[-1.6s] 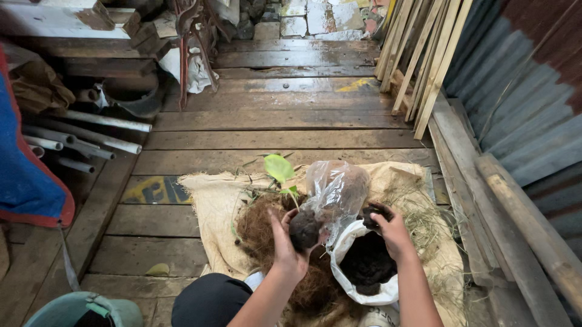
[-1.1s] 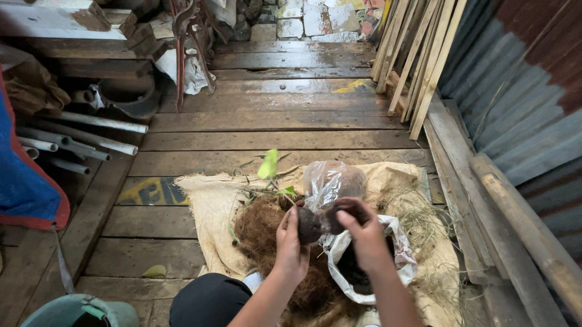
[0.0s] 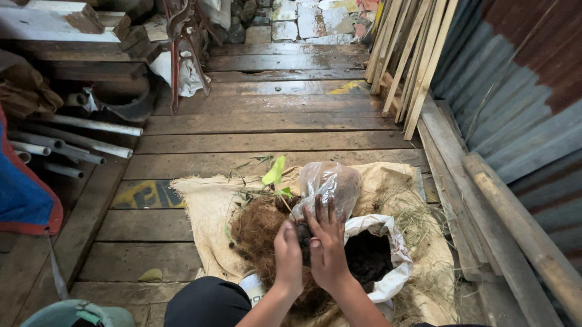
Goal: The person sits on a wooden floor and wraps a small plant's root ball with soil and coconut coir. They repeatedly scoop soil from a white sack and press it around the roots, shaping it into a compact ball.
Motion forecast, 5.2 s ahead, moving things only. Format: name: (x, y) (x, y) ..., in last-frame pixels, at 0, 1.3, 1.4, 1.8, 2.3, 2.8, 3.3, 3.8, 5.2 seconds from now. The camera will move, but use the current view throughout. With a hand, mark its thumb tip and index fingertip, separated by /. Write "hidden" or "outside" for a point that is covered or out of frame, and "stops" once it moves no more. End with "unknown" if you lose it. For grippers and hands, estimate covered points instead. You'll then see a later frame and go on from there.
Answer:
seedling with dark soil root ball: (304, 238) (310, 239) (311, 240) (322, 230) (316, 249) (313, 251) (322, 244) (326, 244) (311, 239)
left hand: (289, 220)/(306, 230) (283, 227)/(293, 203) (283, 227)/(293, 204) (280, 226)/(298, 202) (286, 235)/(318, 209) (282, 234)/(281, 199) (289, 248)/(312, 212) (314, 247)/(327, 222) (306, 236)/(310, 223)
right hand: (313, 236)/(305, 206) (310, 246)/(304, 227) (306, 248)/(302, 229) (323, 229)/(322, 215) (339, 225)/(316, 220) (339, 240)/(315, 214) (356, 226)/(332, 212) (351, 233)/(346, 207) (339, 233)/(318, 214)

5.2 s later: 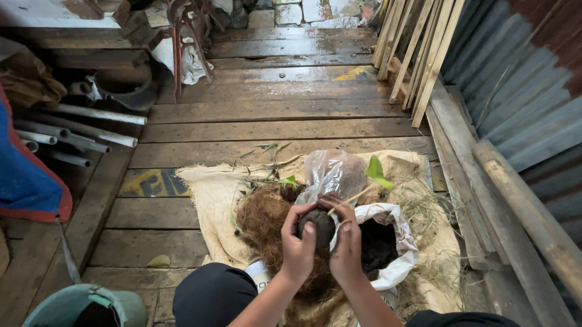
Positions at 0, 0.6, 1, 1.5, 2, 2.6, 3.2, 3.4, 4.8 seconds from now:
seedling with dark soil root ball: (316, 227) (324, 232) (332, 229) (310, 234) (312, 228) (318, 229) (316, 227) (316, 224) (317, 219)
handful of dark soil: hidden hidden hidden hidden hidden hidden (377, 237) (378, 239) (383, 208)
left hand: (311, 225)/(315, 211) (331, 233)/(321, 213) (336, 231)/(336, 212) (278, 212)/(307, 217) (276, 211)/(307, 211) (288, 210)/(313, 211) (291, 209)/(309, 209) (292, 205)/(309, 205) (293, 200)/(314, 199)
right hand: (345, 221)/(323, 202) (348, 224)/(332, 216) (350, 225)/(347, 210) (351, 211)/(342, 201) (349, 261)/(365, 249) (355, 245)/(373, 229) (371, 230)/(376, 231) (386, 226)/(380, 229) (373, 210)/(388, 214)

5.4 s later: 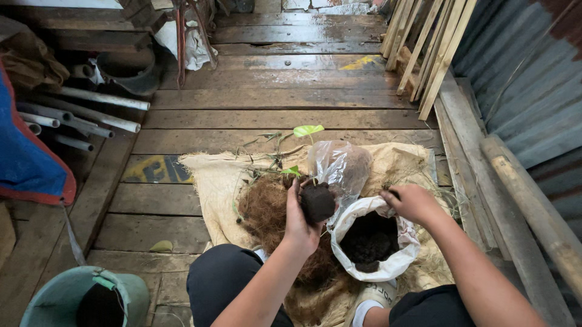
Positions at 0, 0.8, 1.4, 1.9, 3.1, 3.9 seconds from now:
handful of dark soil: (390, 193) (402, 193) (403, 197) (410, 184) (392, 187) (392, 196)
left hand: (293, 182)/(313, 181) (290, 184)/(309, 183) (282, 179)/(311, 184) (276, 181)/(313, 180) (297, 180)/(317, 180) (297, 185)/(323, 186)
right hand: (382, 194)/(389, 197) (390, 190)/(398, 194) (394, 178)/(394, 195) (406, 166)/(410, 187) (398, 167)/(391, 189) (387, 189)/(388, 186)

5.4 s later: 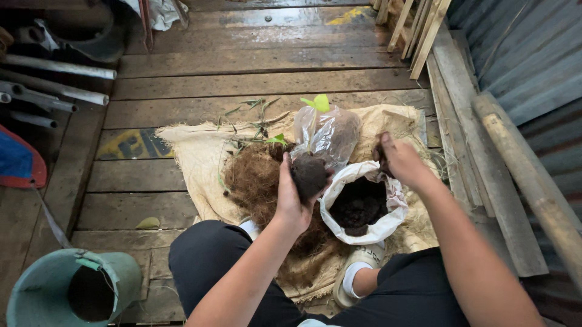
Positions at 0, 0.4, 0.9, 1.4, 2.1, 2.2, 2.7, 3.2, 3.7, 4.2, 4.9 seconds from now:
seedling with dark soil root ball: (308, 175) (308, 175) (317, 177) (315, 171) (320, 172) (326, 178) (342, 177) (335, 182) (325, 179) stops
handful of dark soil: (383, 156) (382, 162) (361, 179) hidden hidden hidden hidden hidden hidden hidden hidden
left hand: (283, 156)/(314, 160) (286, 156)/(315, 160) (289, 163)/(315, 158) (294, 168)/(310, 155) (327, 177)/(313, 151) (342, 189)/(317, 154) (338, 187)/(325, 152) (332, 195)/(319, 165) (296, 172)/(318, 155) (309, 182)/(319, 159) (319, 180)/(318, 154)
right hand: (381, 134)/(381, 157) (376, 172)/(368, 157) (345, 192)/(340, 172) (320, 193)/(326, 177) (349, 204)/(356, 161) (351, 196)/(345, 157) (372, 190)/(353, 161) (351, 195)/(346, 173) (344, 192)/(346, 171) (340, 195)/(343, 185) (340, 193)/(346, 184)

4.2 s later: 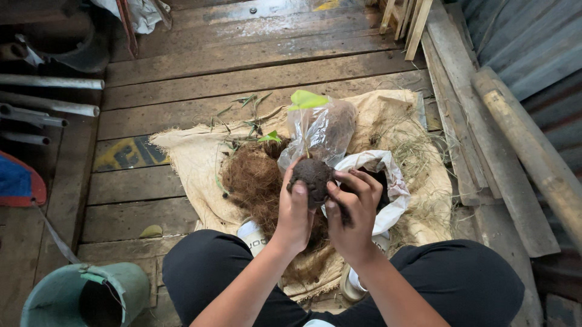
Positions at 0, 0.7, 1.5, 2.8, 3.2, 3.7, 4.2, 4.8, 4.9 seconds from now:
seedling with dark soil root ball: (312, 181) (312, 180) (314, 173) (299, 173) (297, 172) (295, 173) (317, 178) (331, 180) (330, 182)
left hand: (294, 186)/(308, 159) (305, 183)/(305, 154) (308, 186)/(295, 149) (298, 188)/(290, 151) (293, 180)/(290, 150) (299, 179)/(283, 151) (297, 179)/(307, 158) (316, 185)/(317, 159) (315, 186)/(319, 162)
right hand: (329, 196)/(331, 187) (330, 194)/(335, 184) (343, 175)/(341, 161) (323, 184)/(317, 152) (318, 184)/(309, 151) (314, 184)/(315, 155) (312, 185)/(327, 160) (363, 173)/(339, 161) (357, 173)/(335, 161)

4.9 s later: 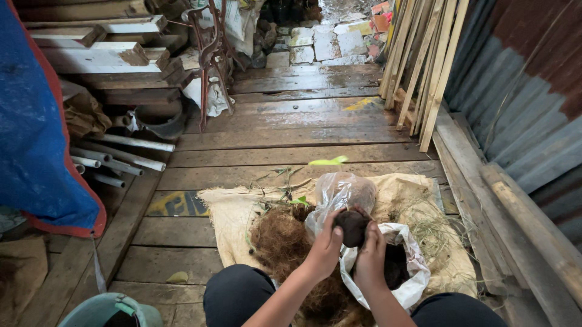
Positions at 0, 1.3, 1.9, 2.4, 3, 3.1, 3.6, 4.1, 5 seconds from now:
seedling with dark soil root ball: (351, 227) (351, 233) (361, 232) (362, 235) (356, 227) (357, 227) (363, 232) (363, 240) (367, 236)
left hand: (339, 226)/(343, 210) (359, 245)/(346, 218) (353, 243)/(346, 214) (353, 244)/(347, 215) (355, 248)/(341, 212) (355, 247)/(341, 212) (349, 242)/(341, 211) (357, 258)/(353, 229) (354, 278)/(351, 220)
right hand: (374, 221)/(356, 211) (375, 229)/(367, 225) (359, 233)/(366, 221) (370, 232)/(371, 209) (373, 232)/(365, 213) (371, 235)/(369, 210) (373, 243)/(371, 213) (387, 241)/(371, 219) (366, 242)/(375, 217)

